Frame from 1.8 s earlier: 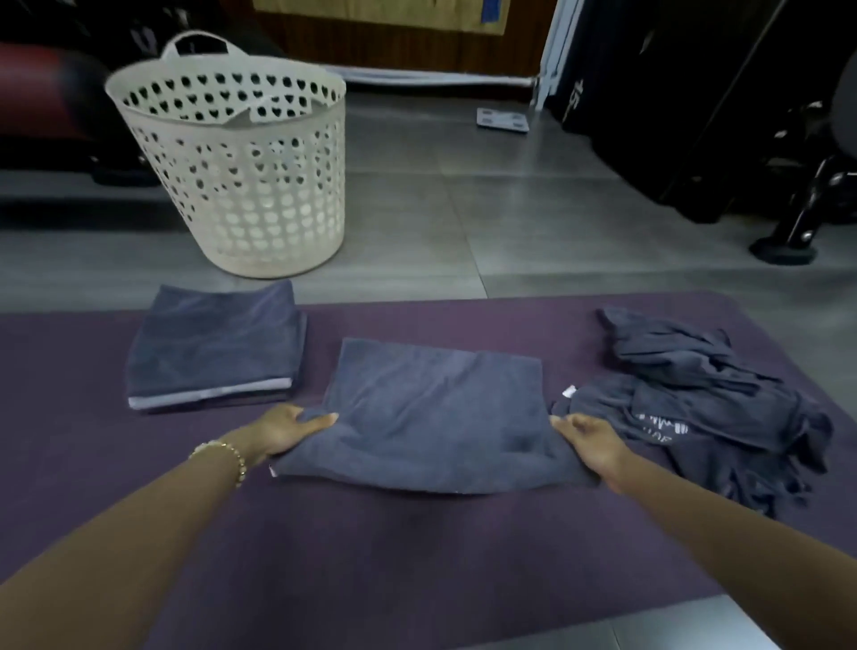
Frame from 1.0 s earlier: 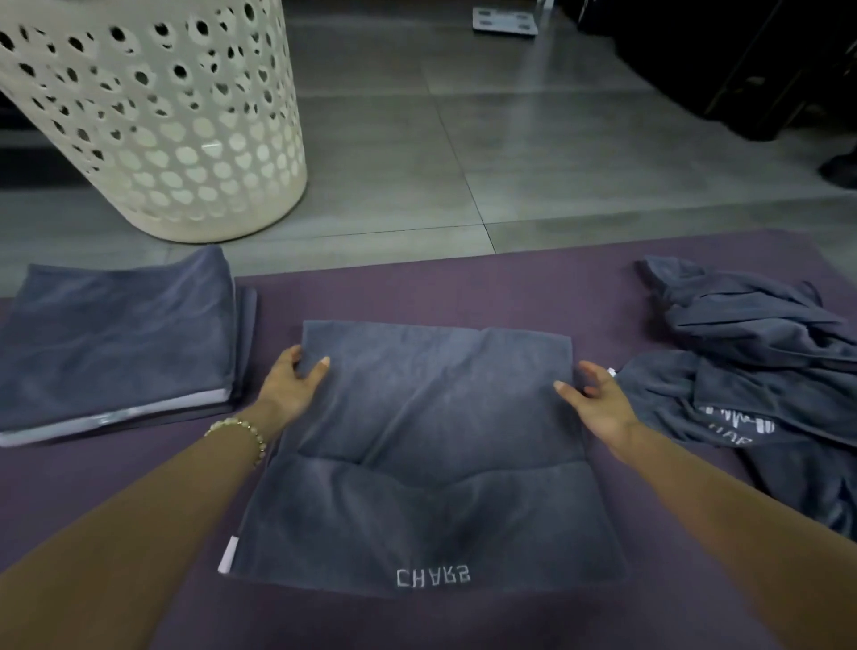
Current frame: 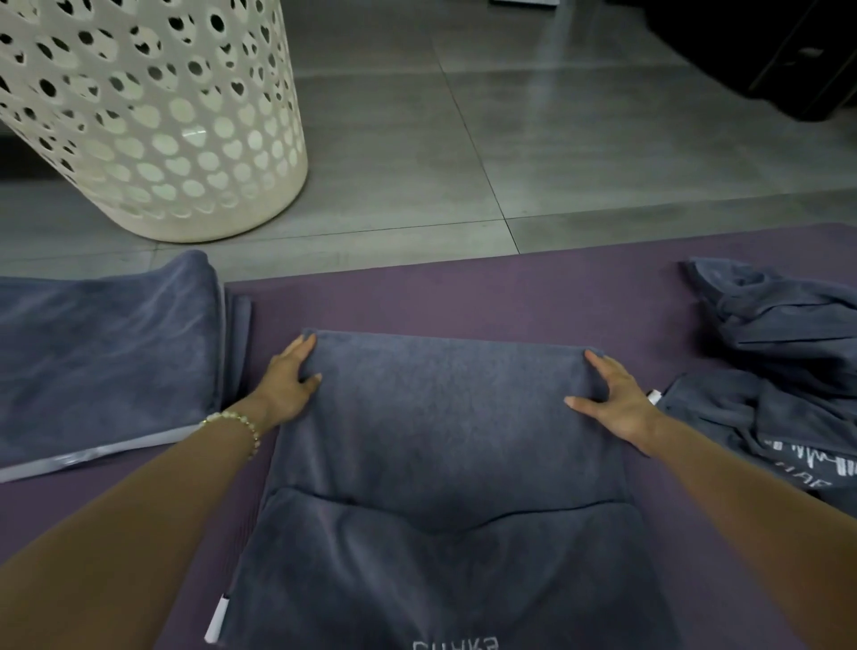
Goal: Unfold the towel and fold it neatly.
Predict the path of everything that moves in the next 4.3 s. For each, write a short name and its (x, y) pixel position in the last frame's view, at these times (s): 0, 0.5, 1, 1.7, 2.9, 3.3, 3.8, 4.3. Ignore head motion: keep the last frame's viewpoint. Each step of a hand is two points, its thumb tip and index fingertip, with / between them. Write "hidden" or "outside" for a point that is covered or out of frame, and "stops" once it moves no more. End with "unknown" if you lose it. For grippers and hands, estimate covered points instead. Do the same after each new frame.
gray towel with white logo: (449, 489) (450, 502) (453, 513) (454, 442) (454, 427) (454, 432) (455, 513) (450, 518)
left hand: (316, 378)/(307, 336) (356, 514)/(326, 500) (301, 561)/(305, 522) (305, 408)/(290, 419) (317, 369)/(319, 377) (287, 452)/(265, 493) (260, 550)/(243, 598) (280, 546)/(244, 560)
right hand: (563, 400)/(585, 353) (554, 516)/(567, 488) (629, 597)/(605, 543) (582, 407)/(591, 423) (595, 372)/(600, 372) (611, 479)/(626, 504) (647, 553)/(661, 588) (533, 616)/(523, 500)

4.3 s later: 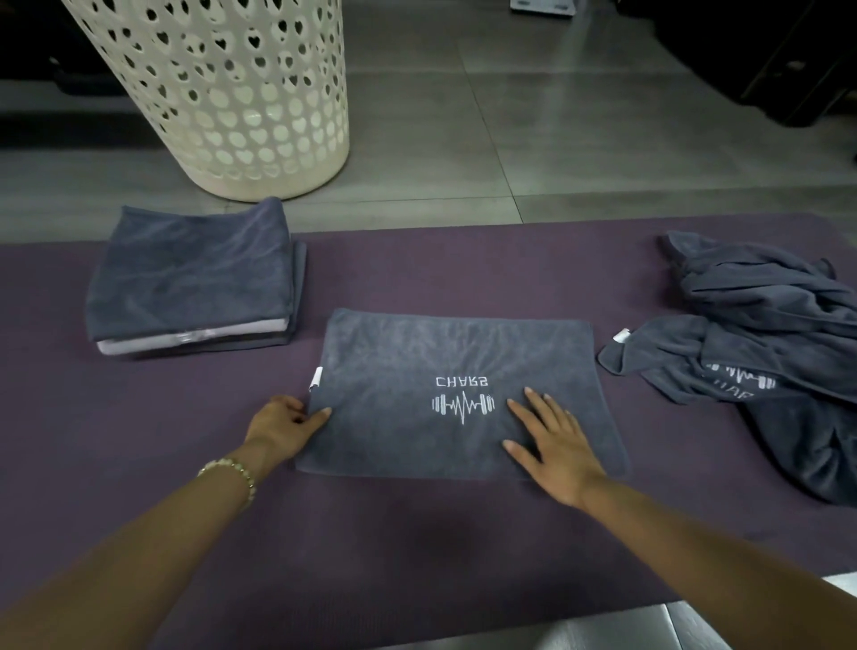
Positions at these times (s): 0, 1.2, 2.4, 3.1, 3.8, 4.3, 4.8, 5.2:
gray towel with white logo: (458, 395) (508, 398) (510, 432) (500, 419) (364, 277) (275, 302) (268, 262) (262, 266)
left hand: (331, 411)/(303, 423) (483, 415)/(476, 374) (536, 340)/(523, 313) (561, 342)/(541, 332) (316, 176)/(315, 209) (76, 268)/(102, 271) (101, 295)/(80, 276) (127, 277)/(70, 243)
right hand: (513, 440)/(513, 392) (533, 379)/(534, 401) (595, 376)/(602, 402) (584, 384)/(589, 396) (427, 318)/(409, 319) (257, 274)/(258, 258) (265, 278)/(275, 264) (264, 287)/(267, 279)

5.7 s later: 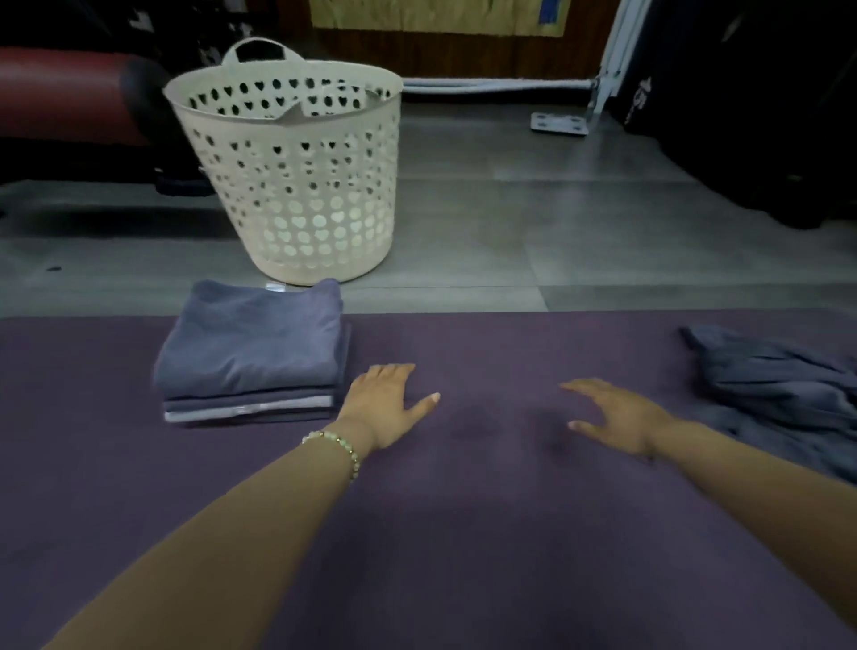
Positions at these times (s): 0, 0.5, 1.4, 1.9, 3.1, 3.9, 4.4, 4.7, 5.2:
gray towel with white logo: (777, 375) (777, 375) (843, 393) (712, 409) (472, 450) outside outside outside outside
left hand: (437, 391)/(413, 358) (623, 455)/(593, 426) (645, 454)/(623, 450) (586, 386)/(608, 432) (395, 456)/(361, 483) outside unknown
right hand: (566, 423)/(560, 379) (757, 477)/(783, 435) (762, 436)/(802, 417) (585, 457)/(598, 459) (418, 450)/(416, 449) outside unknown

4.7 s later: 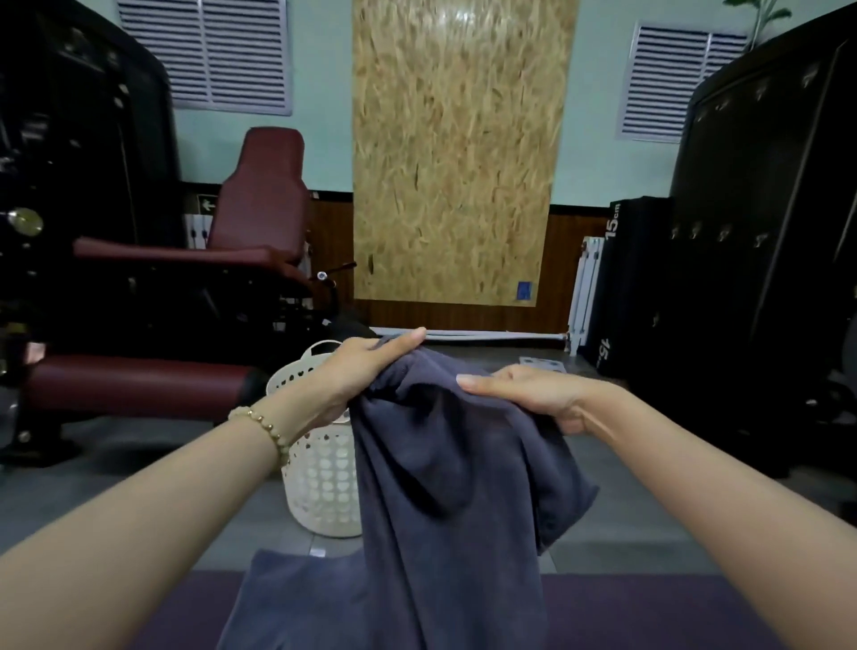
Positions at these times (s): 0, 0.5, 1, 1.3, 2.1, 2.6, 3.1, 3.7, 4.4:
gray towel with white logo: (455, 489) (301, 364) (503, 601) outside outside outside outside outside outside
left hand: (428, 330)/(418, 371) (282, 116)/(286, 166) (513, 417)/(521, 451) (579, 580)/(586, 600) outside outside outside outside outside
right hand: (453, 386)/(453, 415) (288, 265)/(269, 280) (557, 549)/(539, 556) outside outside outside outside outside outside

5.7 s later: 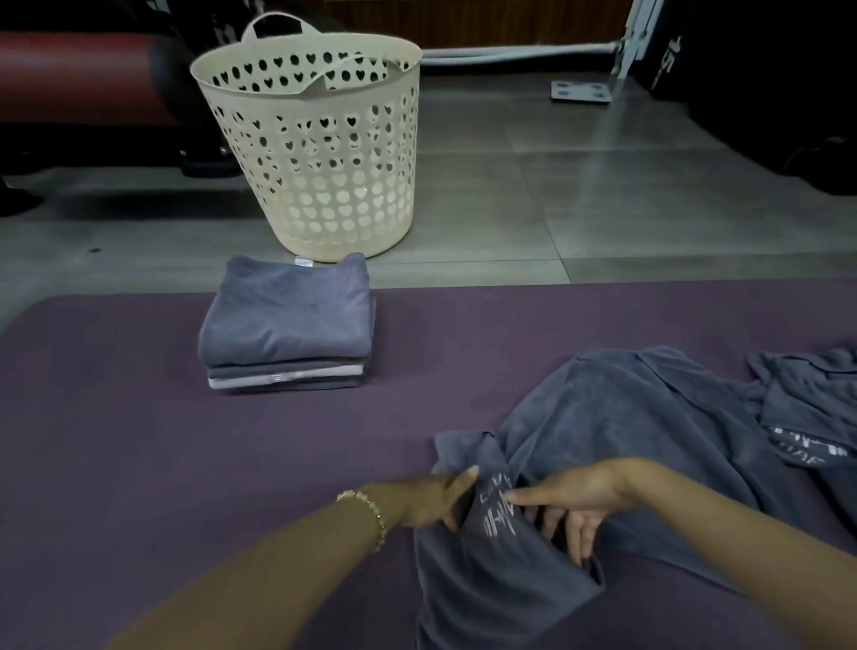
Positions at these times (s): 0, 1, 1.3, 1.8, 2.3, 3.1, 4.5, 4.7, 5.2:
gray towel with white logo: (576, 462) (472, 484) (415, 487) (463, 493) (432, 494) (346, 440) (341, 441) (404, 449) (623, 468)
left hand: (477, 468)/(467, 507) (390, 313)/(391, 359) (275, 328)/(291, 356) (297, 483)/(293, 476) (296, 431)/(288, 449) (202, 399)/(194, 400) (196, 466)/(213, 471) (299, 425)/(315, 432) (622, 338)/(629, 346)
right hand: (498, 493)/(515, 526) (422, 370)/(398, 399) (351, 376)/(344, 398) (380, 470)/(383, 461) (334, 432)/(341, 457) (278, 330)/(283, 308) (319, 480)/(328, 457) (398, 456)/(404, 434) (696, 473)/(710, 459)

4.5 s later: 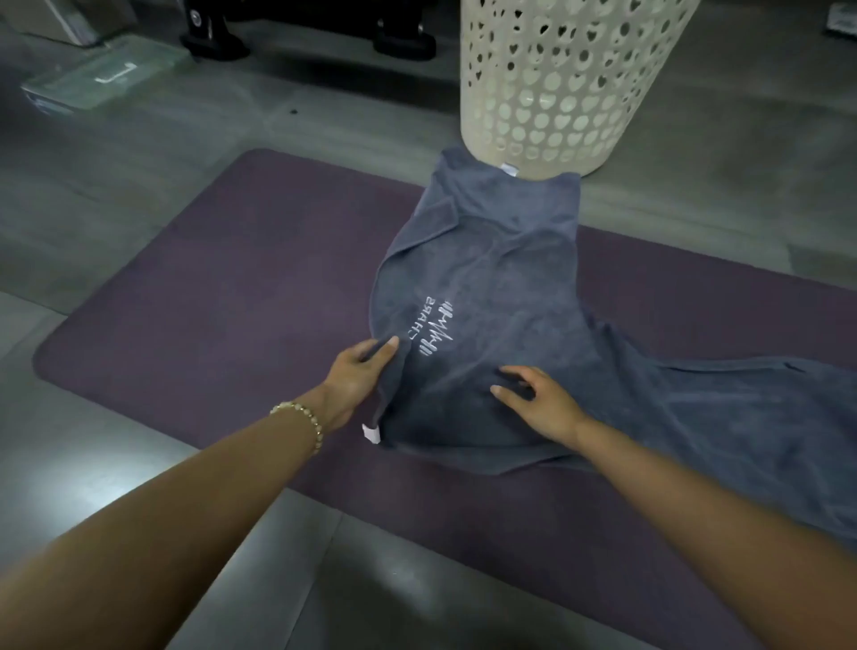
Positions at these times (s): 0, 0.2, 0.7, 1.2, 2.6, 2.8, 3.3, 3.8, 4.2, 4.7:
gray towel with white logo: (549, 362) (619, 392) outside (814, 473) (772, 404) (759, 400) (748, 393) (660, 395) (636, 406) (675, 403)
left hand: (400, 337)/(408, 346) (510, 333)/(518, 345) outside outside (735, 226)/(745, 260) (729, 223)/(753, 252) (734, 220)/(716, 258) (588, 224)/(595, 252) (614, 305)/(607, 326) (637, 304)/(626, 333)
right hand: (491, 389)/(496, 370) (577, 395)/(578, 376) outside outside (771, 258)/(759, 270) (764, 239)/(755, 246) (742, 264)/(741, 260) (728, 330)/(735, 327) (699, 409)/(703, 422) outside

